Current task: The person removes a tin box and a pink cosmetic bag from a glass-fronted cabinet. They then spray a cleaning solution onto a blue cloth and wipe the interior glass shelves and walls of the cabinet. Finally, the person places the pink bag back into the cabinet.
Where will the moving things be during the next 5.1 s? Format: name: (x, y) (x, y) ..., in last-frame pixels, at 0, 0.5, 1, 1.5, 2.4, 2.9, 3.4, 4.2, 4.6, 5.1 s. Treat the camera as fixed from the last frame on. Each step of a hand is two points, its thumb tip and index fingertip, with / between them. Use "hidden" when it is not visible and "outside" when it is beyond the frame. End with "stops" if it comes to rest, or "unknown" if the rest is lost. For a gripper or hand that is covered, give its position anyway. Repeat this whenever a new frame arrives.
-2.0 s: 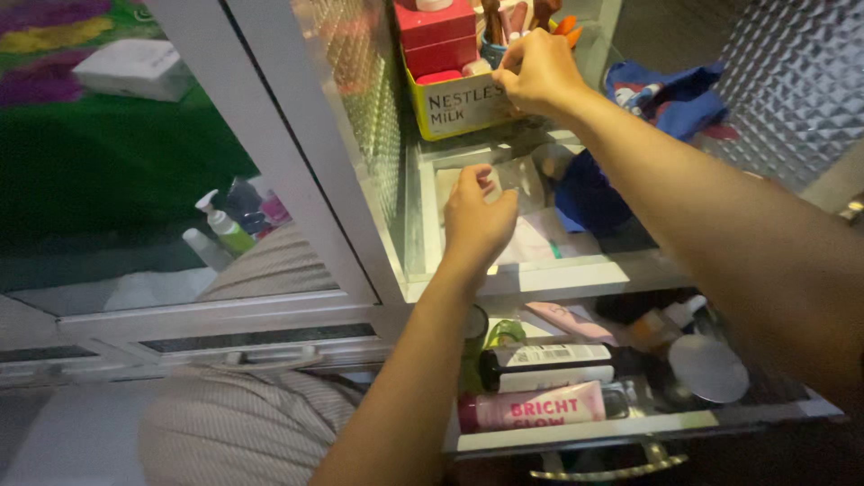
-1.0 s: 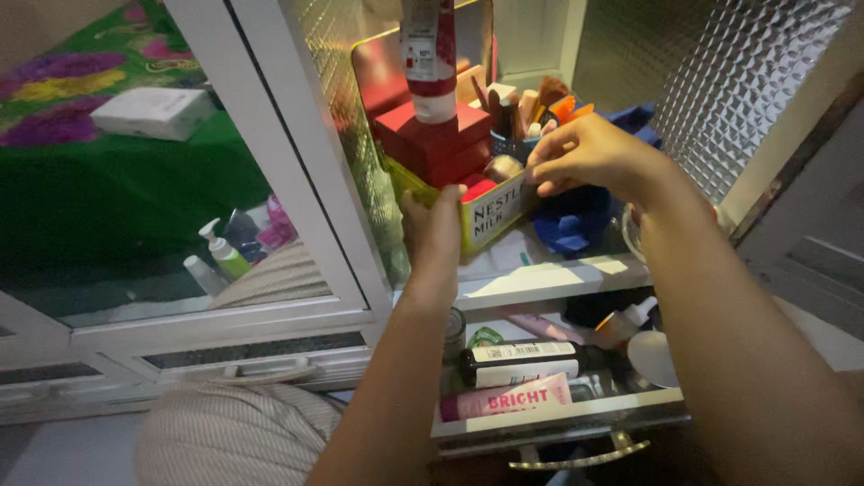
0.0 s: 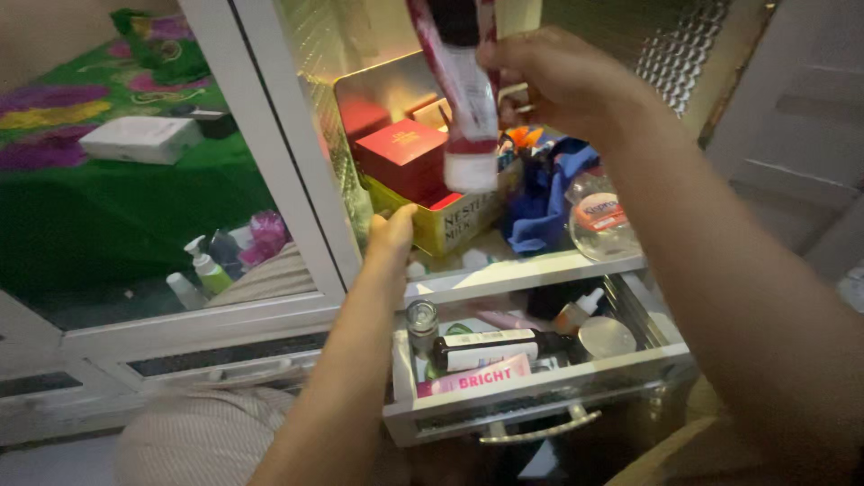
yellow Nestle tin box with cosmetics: (432, 182) (428, 180) (435, 185) (445, 194) (474, 216) (501, 289) (372, 408) outside hidden hidden
red cosmetic tube with white cap: (462, 84) (492, 333) stops
left hand: (414, 206)/(412, 209) (419, 199)/(429, 207) (430, 208)/(373, 201) (458, 220)/(400, 201) (470, 247)/(418, 240) (476, 342)/(449, 348) (351, 471)/(270, 373) outside unknown
right hand: (487, 63)/(483, 77) (485, 262)/(475, 253) (497, 183)/(507, 213) (513, 192)/(506, 209) (573, 212)/(593, 233) (608, 318)/(583, 298) (513, 404)/(493, 400) outside unknown

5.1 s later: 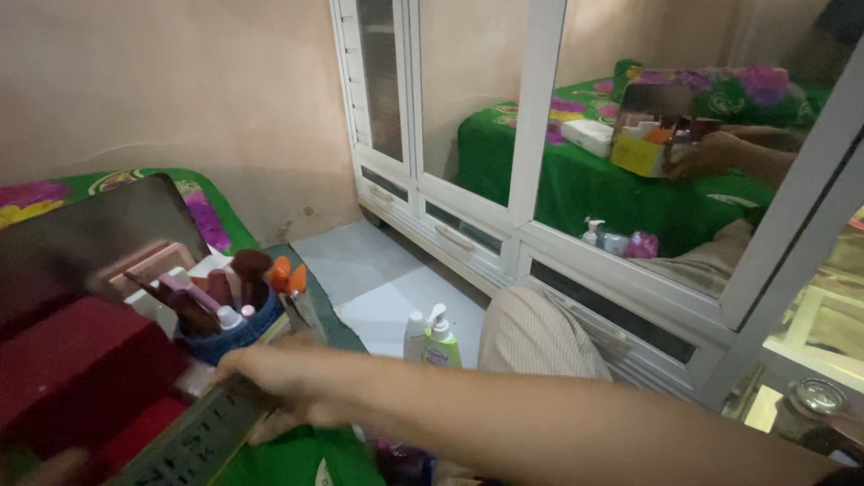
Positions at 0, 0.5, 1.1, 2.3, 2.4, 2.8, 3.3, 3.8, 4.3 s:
right hand: (218, 370)/(221, 389) (324, 354)/(329, 350) (812, 245)/(790, 267) outside outside outside outside outside outside

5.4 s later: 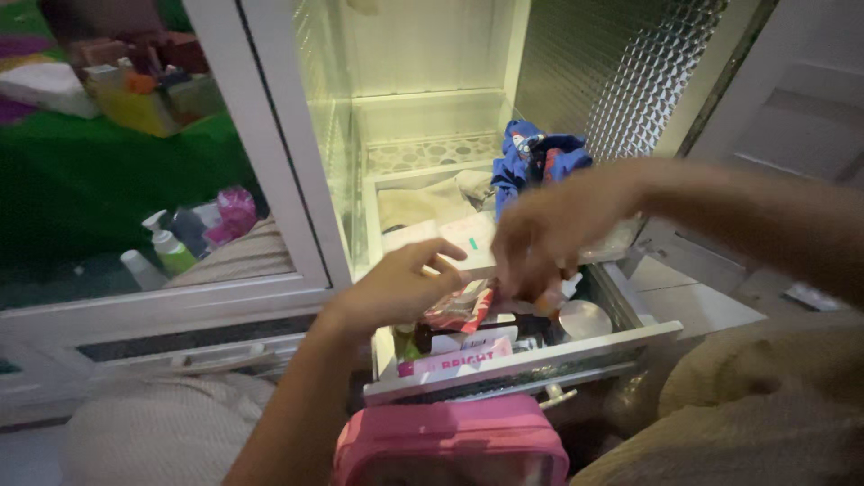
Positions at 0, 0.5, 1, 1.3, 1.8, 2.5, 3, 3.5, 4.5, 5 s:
blue cloth: (533, 162) (525, 195) (425, 221) (436, 241) (474, 317) (397, 325) (401, 310) (408, 314) (436, 271) (399, 219)
clear spray bottle with red trigger: (610, 240) (610, 240) (610, 240) (588, 215) (570, 156) (655, 214) (654, 209) (574, 194) (807, 261) (562, 331)
left hand: (467, 277)/(466, 261) (515, 250)/(501, 216) (455, 207)/(423, 171) (452, 227)/(446, 208) (466, 263)/(484, 248) (381, 255)/(404, 236) (388, 242)/(408, 228) (397, 242)/(415, 223) (412, 180)/(415, 155) (393, 144)/(373, 57)
right hand: (522, 287)/(524, 288) (538, 158)/(532, 151) (524, 133)/(547, 132) (534, 196)/(560, 196) (552, 33)/(543, 74) (591, 72)/(571, 111) (630, 75)/(617, 116) (535, 41)/(522, 82) (846, 145)/(737, 111) (530, 366)/(478, 305)

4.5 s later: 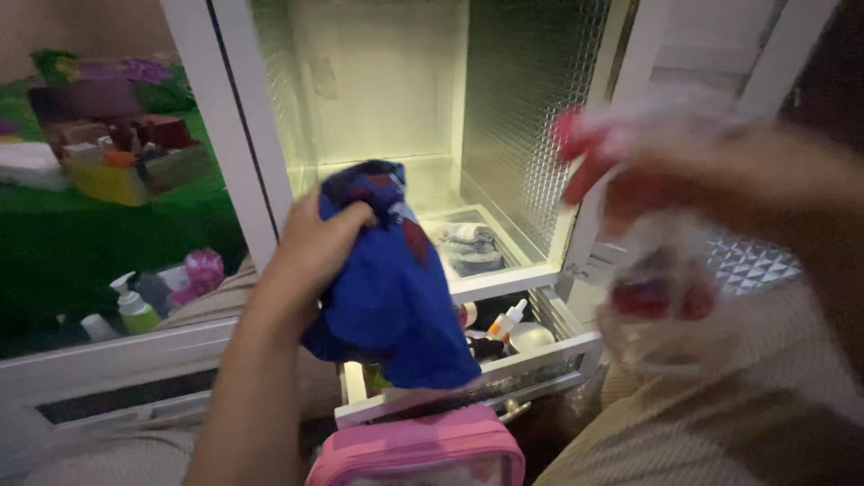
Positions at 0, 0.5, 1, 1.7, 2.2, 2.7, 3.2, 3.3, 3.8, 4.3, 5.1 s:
blue cloth: (389, 283) (357, 242) (418, 227) (418, 210) (410, 201) (442, 209) (430, 194) (448, 179) (457, 189) (461, 216) (404, 192)
clear spray bottle with red trigger: (655, 257) (510, 348) (510, 341) (510, 341) (510, 341) (510, 341) (510, 341) (510, 341) (510, 341) (510, 341) hidden
left hand: (367, 215)/(369, 198) (350, 187)/(334, 129) (352, 140)/(379, 148) (398, 165)/(402, 165) (358, 144)/(371, 140) (355, 176)/(344, 163) (414, 181)/(399, 187) (409, 171)/(403, 190) (442, 179)/(446, 176) (426, 196)/(428, 198) (395, 198)/(366, 198)
right hand: (614, 168)/(571, 155) (476, 368)/(431, 323) (405, 173)/(414, 127) (432, 119)/(429, 137) (447, 160)/(435, 150) (494, 126)/(481, 119) (476, 139)/(480, 123) (476, 127)/(485, 102) (444, 191)/(449, 153) (435, 224)/(436, 204) (384, 200)/(385, 183)

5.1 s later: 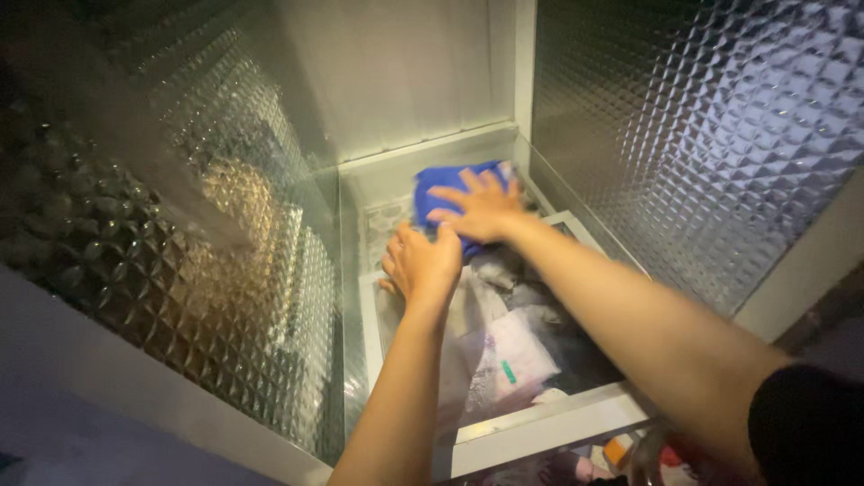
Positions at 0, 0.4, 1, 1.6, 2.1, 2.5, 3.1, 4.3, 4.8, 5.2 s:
blue cloth: (462, 203) (473, 177) (506, 144) (453, 151) (420, 161) (408, 184) (411, 257) (543, 346) (626, 338) (463, 297)
left hand: (448, 228)/(407, 225) (452, 264)/(432, 246) (448, 276)/(436, 254) (445, 274)/(429, 251) (445, 257)/(416, 230) (427, 254)/(379, 244) (416, 265)/(360, 261) (398, 271)/(371, 284) (402, 274)/(379, 283) (402, 265)/(369, 266)
right hand: (434, 221)/(434, 190) (435, 191)/(449, 163) (474, 159)/(493, 131) (413, 166)/(429, 141) (364, 193)/(370, 166) (371, 229)/(365, 196) (393, 318)/(372, 277) (459, 384)/(464, 324) (526, 344)/(540, 292) (382, 337)/(394, 280)

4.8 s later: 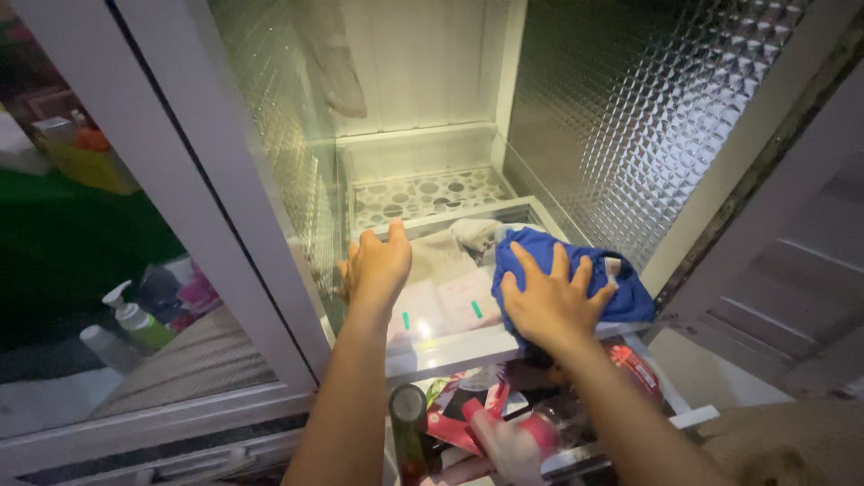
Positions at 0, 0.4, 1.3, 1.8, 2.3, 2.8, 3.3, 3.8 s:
blue cloth: (567, 283) (437, 255) (543, 225) (541, 280) (441, 332) (524, 291) (545, 224) (441, 225)
left hand: (396, 219)/(370, 232) (395, 214)/(361, 217) (421, 220)/(393, 220) (423, 223)/(393, 223) (415, 189)/(383, 189) (420, 193)/(395, 191) (420, 265)/(387, 241) (406, 224)/(366, 215)
right hand: (494, 279)/(506, 243) (366, 281)/(380, 234) (510, 212)/(527, 191) (474, 294)/(505, 251) (399, 390)/(389, 333) (532, 209)/(561, 164) (481, 212)/(506, 186) (393, 261)/(380, 217)

